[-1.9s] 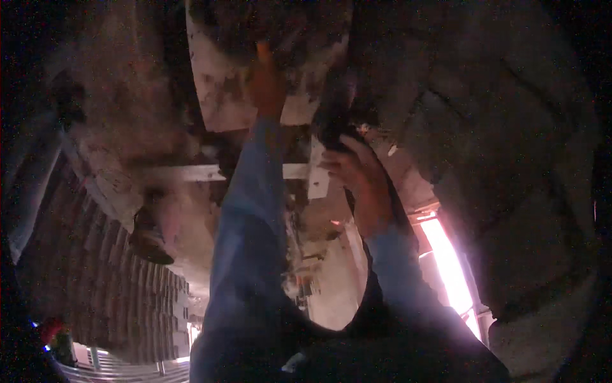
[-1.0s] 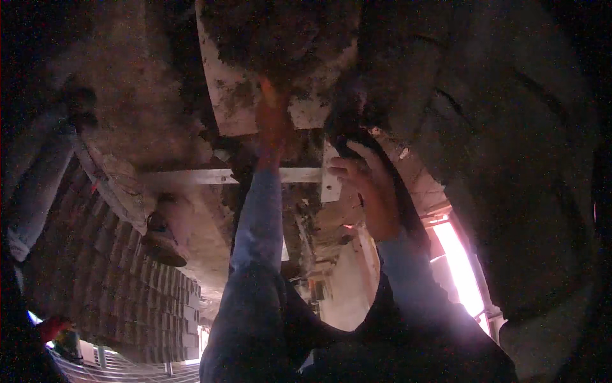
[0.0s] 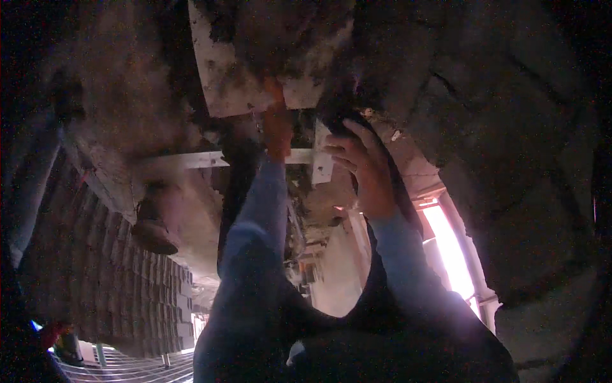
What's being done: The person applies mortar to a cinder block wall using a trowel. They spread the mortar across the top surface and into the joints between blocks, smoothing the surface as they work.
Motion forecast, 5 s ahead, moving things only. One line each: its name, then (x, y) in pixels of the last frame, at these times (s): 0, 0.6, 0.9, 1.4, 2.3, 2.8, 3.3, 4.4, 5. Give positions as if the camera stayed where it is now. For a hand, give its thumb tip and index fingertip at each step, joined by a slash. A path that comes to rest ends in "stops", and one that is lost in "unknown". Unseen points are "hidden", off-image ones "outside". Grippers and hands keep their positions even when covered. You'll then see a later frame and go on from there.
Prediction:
trowel with wooden handle: (271, 75) (265, 32) (261, 66) (263, 57) (275, 32) (264, 51) hidden hidden hidden
left hand: (290, 98)/(282, 87) (282, 64)/(274, 55) (280, 100)/(265, 88) (292, 81)/(272, 75) (294, 68)/(284, 66) (290, 85)/(282, 90) unknown
right hand: (346, 144)/(342, 128) (350, 151)/(349, 129) (346, 149)/(347, 129) (334, 151)/(342, 132) (351, 144)/(354, 123) (373, 116)/(360, 107) (516, 26)/outside unknown

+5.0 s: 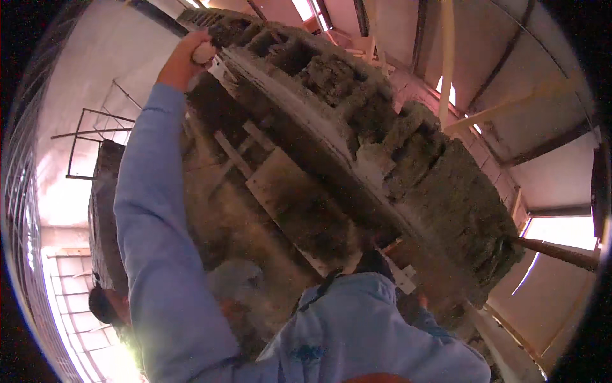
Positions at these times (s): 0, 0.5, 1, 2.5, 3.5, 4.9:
trowel with wooden handle: (210, 46) (197, 47) (208, 55) (328, 281) (325, 272) (287, 289)
left hand: (199, 38)/(200, 35) (201, 46)/(205, 40) (208, 37)/(208, 47) (336, 288)/(332, 287) (347, 277)/(339, 274) (291, 304)/(301, 303)
right hand: (409, 292)/(412, 290) (406, 293)/(410, 284) (406, 291)/(411, 287) (421, 274)/(425, 271) (428, 273)/(435, 268) (336, 260)/(335, 252)

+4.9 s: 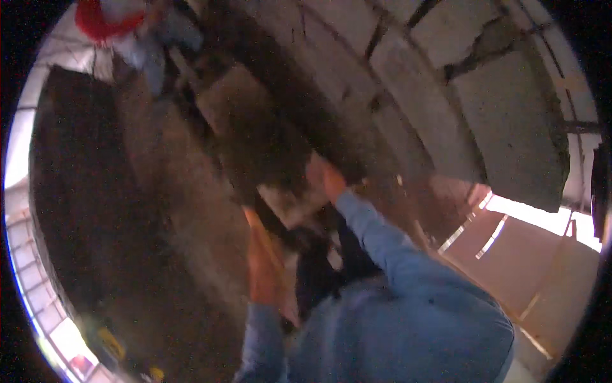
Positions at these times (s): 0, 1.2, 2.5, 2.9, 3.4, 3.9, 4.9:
trowel with wooden handle: (246, 203) (285, 188) (274, 192) outside hidden hidden hidden
left hand: (252, 228)/(266, 229) (299, 199)/(289, 197) (297, 234)/(287, 218) outside/(226, 26) unknown
right hand: (317, 169)/(313, 161) (315, 196)/(317, 191) (312, 144)/(304, 140) outside outside outside outside

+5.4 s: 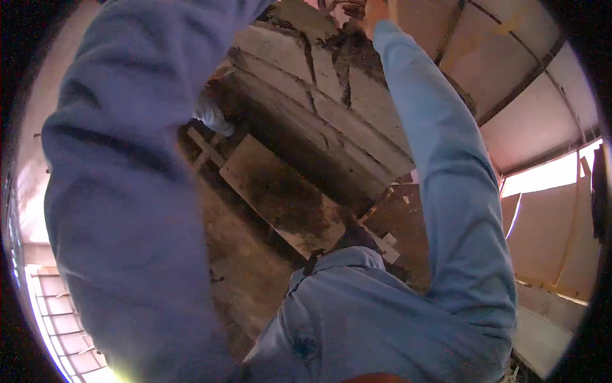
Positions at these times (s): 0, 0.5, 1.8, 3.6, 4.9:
trowel with wooden handle: (311, 5) outside outside (300, 14) (242, 24)
left hand: outside outside outside (252, 53)/(240, 35) (185, 53)/(180, 46)
right hand: outside (371, 0)/(357, 4) (339, 102)/(326, 90) (386, 231)/(389, 230) (397, 225)/(393, 225)

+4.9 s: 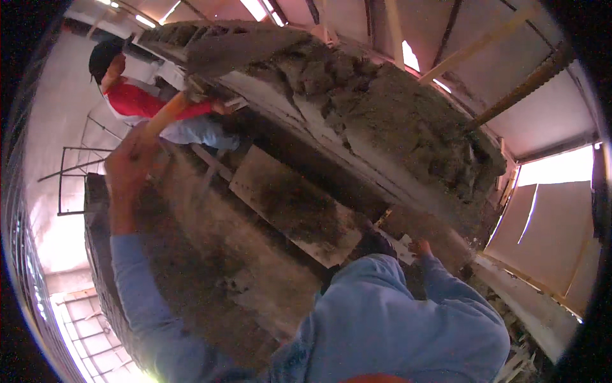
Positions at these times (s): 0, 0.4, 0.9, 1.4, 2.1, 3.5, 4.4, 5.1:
trowel with wooden handle: (208, 75) (210, 59) (188, 80) (214, 50) (293, 94) (310, 123) (281, 87) (300, 111)
left hand: (150, 138)/(143, 124) (151, 128)/(142, 113) (143, 140)/(135, 128) (161, 134)/(149, 117) (255, 189)/(230, 166) (234, 226)/(219, 191) (237, 189)/(231, 145) (263, 228)/(259, 179)
right hand: (412, 239)/(409, 238) (410, 244)/(409, 243) (413, 249)/(415, 243) (407, 249)/(409, 244) (409, 236)/(406, 238) (407, 238)/(401, 238) (400, 234)/(395, 236) (394, 235)/(393, 233)

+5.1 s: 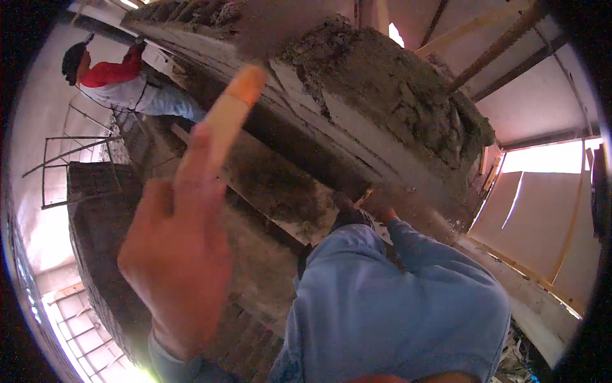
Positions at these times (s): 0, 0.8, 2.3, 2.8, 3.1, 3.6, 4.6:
trowel with wooden handle: (256, 59) (275, 70) (194, 18) (174, 21) (171, 19) (153, 27) (184, 26)
left hand: (214, 190)/(209, 134) (173, 123)/(175, 124) (128, 73)/(130, 52) (118, 65)/(120, 46) (113, 92)/(112, 68) (123, 83)/(123, 62) (124, 89)/(124, 68)
right hand: (374, 214)/(373, 212) (377, 209)/(374, 211) (388, 202)/(381, 208) stops

